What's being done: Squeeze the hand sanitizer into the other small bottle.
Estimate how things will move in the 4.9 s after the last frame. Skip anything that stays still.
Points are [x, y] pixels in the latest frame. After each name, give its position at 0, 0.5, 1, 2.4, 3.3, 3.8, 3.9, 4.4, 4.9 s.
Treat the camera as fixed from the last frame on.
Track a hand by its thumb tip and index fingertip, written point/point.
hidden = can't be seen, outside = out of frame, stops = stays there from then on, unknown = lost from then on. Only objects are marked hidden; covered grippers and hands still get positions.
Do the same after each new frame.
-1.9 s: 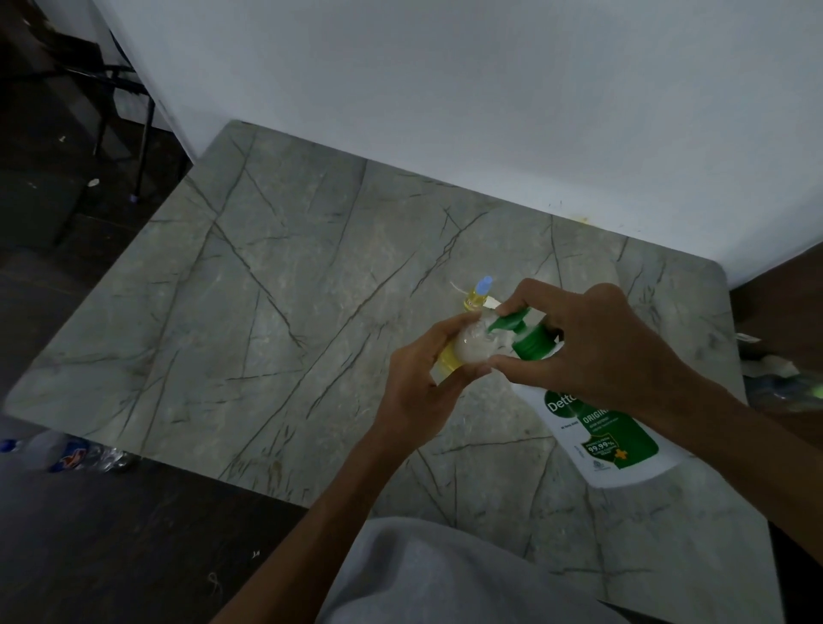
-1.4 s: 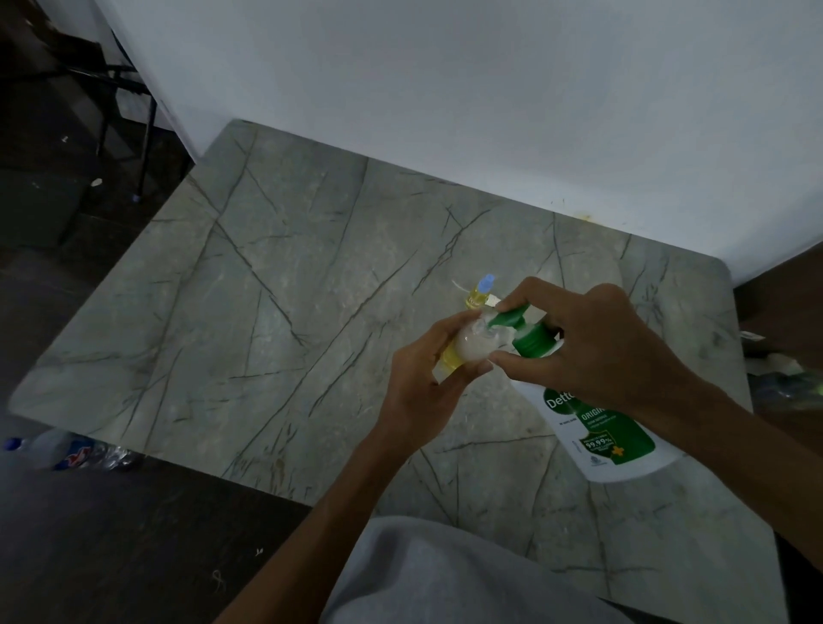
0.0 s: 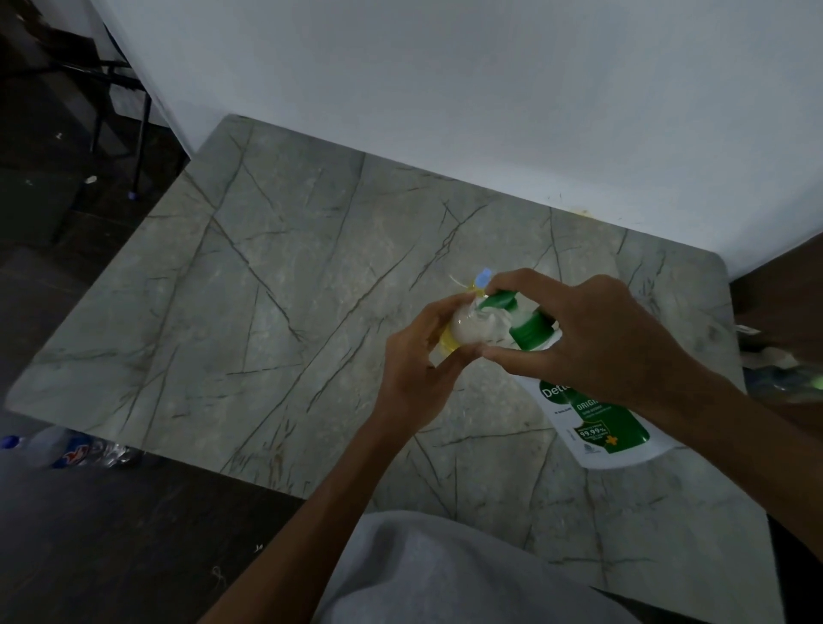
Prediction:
white Dettol pump bottle: [579, 396] [578, 392] [580, 393] [578, 395] [578, 391] [574, 389] [572, 390] [557, 387] [544, 352]
small clear bottle with yellow label: [463, 328] [463, 326] [461, 327] [466, 327] [465, 330] [465, 327] [466, 326] [467, 321] [469, 306]
left hand: [479, 342]/[461, 295] [483, 337]/[457, 293] [480, 337]/[457, 291] [489, 338]/[465, 293] [493, 339]/[469, 290] [489, 335]/[464, 289] [489, 335]/[464, 287] [483, 331]/[460, 286] [495, 320]/[470, 267]
right hand: [488, 357]/[489, 291] [486, 352]/[487, 285] [487, 352]/[492, 288] [486, 354]/[496, 283] [493, 344]/[505, 288] [489, 342]/[506, 281] [490, 343]/[504, 280] [493, 371]/[494, 278] [507, 355]/[518, 242]

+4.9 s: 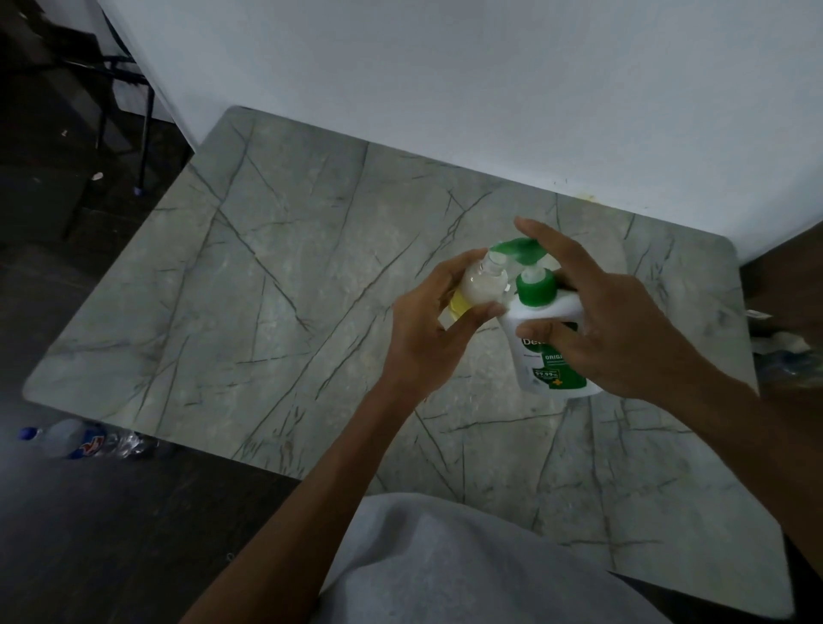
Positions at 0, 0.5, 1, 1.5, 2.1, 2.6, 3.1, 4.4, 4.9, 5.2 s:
white Dettol pump bottle: [550, 331] [564, 336] [586, 339] [592, 334] [588, 335] [585, 341] [579, 342] [563, 349] stops
small clear bottle with yellow label: [475, 288] [477, 282] [474, 283] [472, 284] [470, 286] [470, 293] [467, 288] [453, 289] stops
left hand: [501, 301]/[475, 249] [496, 294]/[469, 246] [500, 291]/[474, 243] [494, 295]/[473, 246] [494, 295]/[472, 246] [494, 301]/[473, 252] [492, 298]/[469, 250] [475, 304]/[457, 254] stops
right hand: [514, 334]/[523, 221] [528, 318]/[531, 220] [506, 309]/[518, 231] [508, 311]/[510, 236] [505, 308]/[515, 240] [500, 312]/[510, 249] [493, 309]/[506, 250] [472, 318]/[484, 248] [469, 314]/[485, 243] [476, 308]/[492, 258]

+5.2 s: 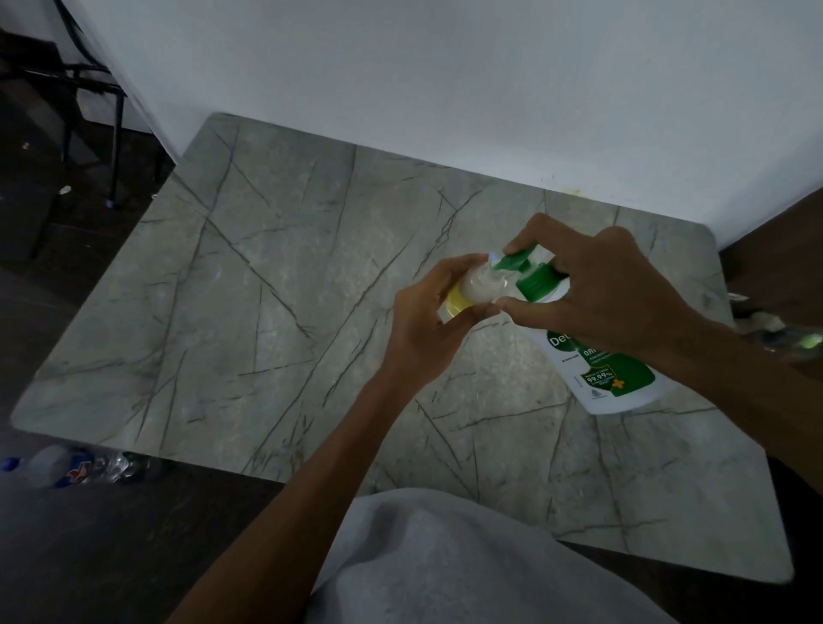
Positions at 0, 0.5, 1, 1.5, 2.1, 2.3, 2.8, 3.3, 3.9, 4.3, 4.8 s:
white Dettol pump bottle: [584, 344] [588, 341] [600, 335] [613, 326] [615, 332] [615, 332] [610, 335] [603, 340] [576, 349] [548, 357] [539, 373]
small clear bottle with yellow label: [472, 289] [476, 289] [485, 287] [494, 284] [495, 288] [494, 287] [491, 287] [484, 290] [464, 298] [450, 299] [460, 308]
left hand: [496, 301]/[475, 255] [501, 300]/[479, 253] [509, 296]/[485, 254] [520, 292]/[492, 252] [517, 297]/[490, 256] [516, 297]/[490, 255] [512, 297]/[489, 257] [507, 302]/[484, 259] [492, 308]/[469, 263] [475, 310]/[454, 266] [477, 326]/[460, 277]
right hand: [499, 304]/[512, 255] [501, 305]/[516, 252] [513, 300]/[527, 250] [525, 292]/[534, 242] [524, 305]/[534, 243] [526, 300]/[535, 246] [523, 301]/[532, 245] [514, 305]/[524, 249] [489, 307]/[505, 264] [466, 317]/[485, 260] [477, 372]/[493, 272]

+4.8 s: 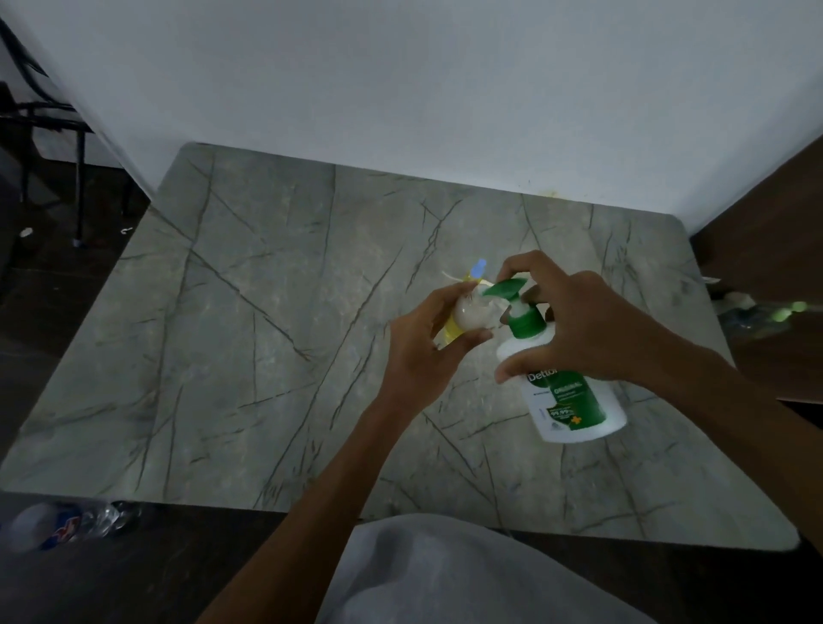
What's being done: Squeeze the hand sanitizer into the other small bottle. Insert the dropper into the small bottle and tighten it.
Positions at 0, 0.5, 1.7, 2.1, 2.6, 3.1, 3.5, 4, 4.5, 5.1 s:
white Dettol pump bottle: [557, 373] [575, 341] [584, 296] [579, 292] stops
small clear bottle with yellow label: [465, 316] [487, 311] [512, 351] [492, 348] [449, 316] [419, 281] [429, 285] [430, 292] [443, 309] [446, 311]
white dropper cap with tube: [485, 283] [485, 283] [485, 283] [485, 283] [487, 284] [536, 243] [521, 270] [518, 271] [470, 285] [469, 282]
left hand: [484, 332]/[462, 286] [504, 327]/[485, 279] [534, 366]/[508, 334] [515, 361]/[485, 333] [466, 328]/[448, 299] [435, 295]/[415, 267] [445, 297]/[428, 264] [444, 303]/[426, 268] [463, 322]/[449, 280] [466, 323]/[447, 282]
right hand: [495, 379]/[498, 280] [556, 354]/[574, 263] [576, 304]/[585, 272] [593, 306]/[625, 284] [490, 301]/[487, 274] [532, 241]/[541, 235] [513, 279]/[516, 255] [513, 279]/[513, 258] [470, 295]/[465, 278] [463, 298]/[455, 257]

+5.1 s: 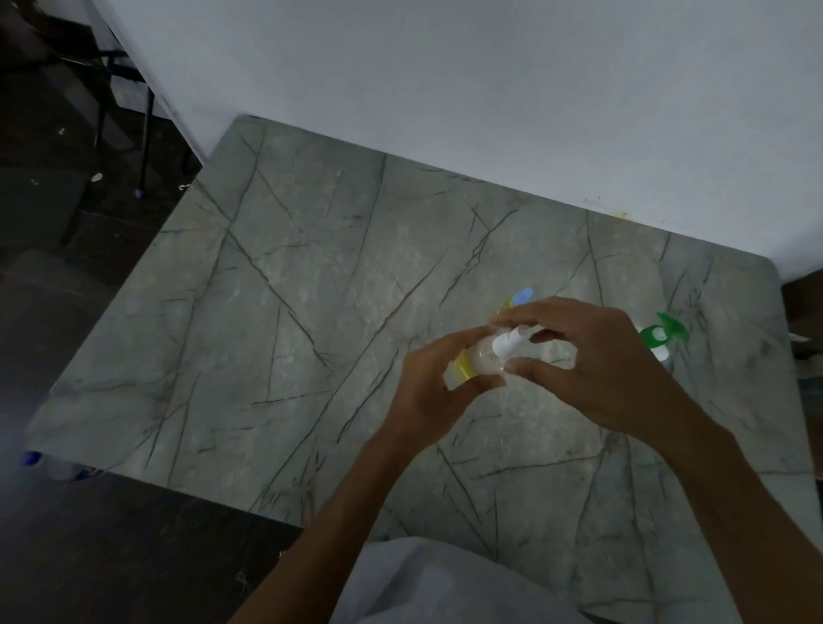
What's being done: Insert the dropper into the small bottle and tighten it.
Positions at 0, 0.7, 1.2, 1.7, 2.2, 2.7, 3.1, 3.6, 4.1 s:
white Dettol pump bottle: [647, 344] [647, 344] [647, 344] [647, 344] [647, 344] [647, 344] [647, 344] [647, 344] [603, 325]
small clear bottle with yellow label: [477, 359] [475, 379] [478, 371] [478, 372] [472, 360] [452, 304] [457, 292] [462, 293] [466, 295]
white dropper cap with tube: [508, 342] [516, 358] [512, 359] [507, 362] [500, 351] [458, 288] [461, 276] stops
left hand: [497, 377]/[484, 326] [505, 391]/[495, 343] [500, 385]/[491, 337] [499, 387]/[488, 340] [493, 378]/[482, 334] [467, 314]/[454, 290] [466, 302]/[459, 284] [469, 308]/[457, 281] [435, 404]/[413, 368]
right hand: [498, 363]/[497, 311] [478, 365]/[510, 349] [480, 381]/[501, 320] [489, 380]/[491, 327] [489, 361]/[495, 332] [547, 389]/[556, 372] [573, 421]/[579, 405] [629, 372]/[668, 352] [588, 342]/[602, 324]

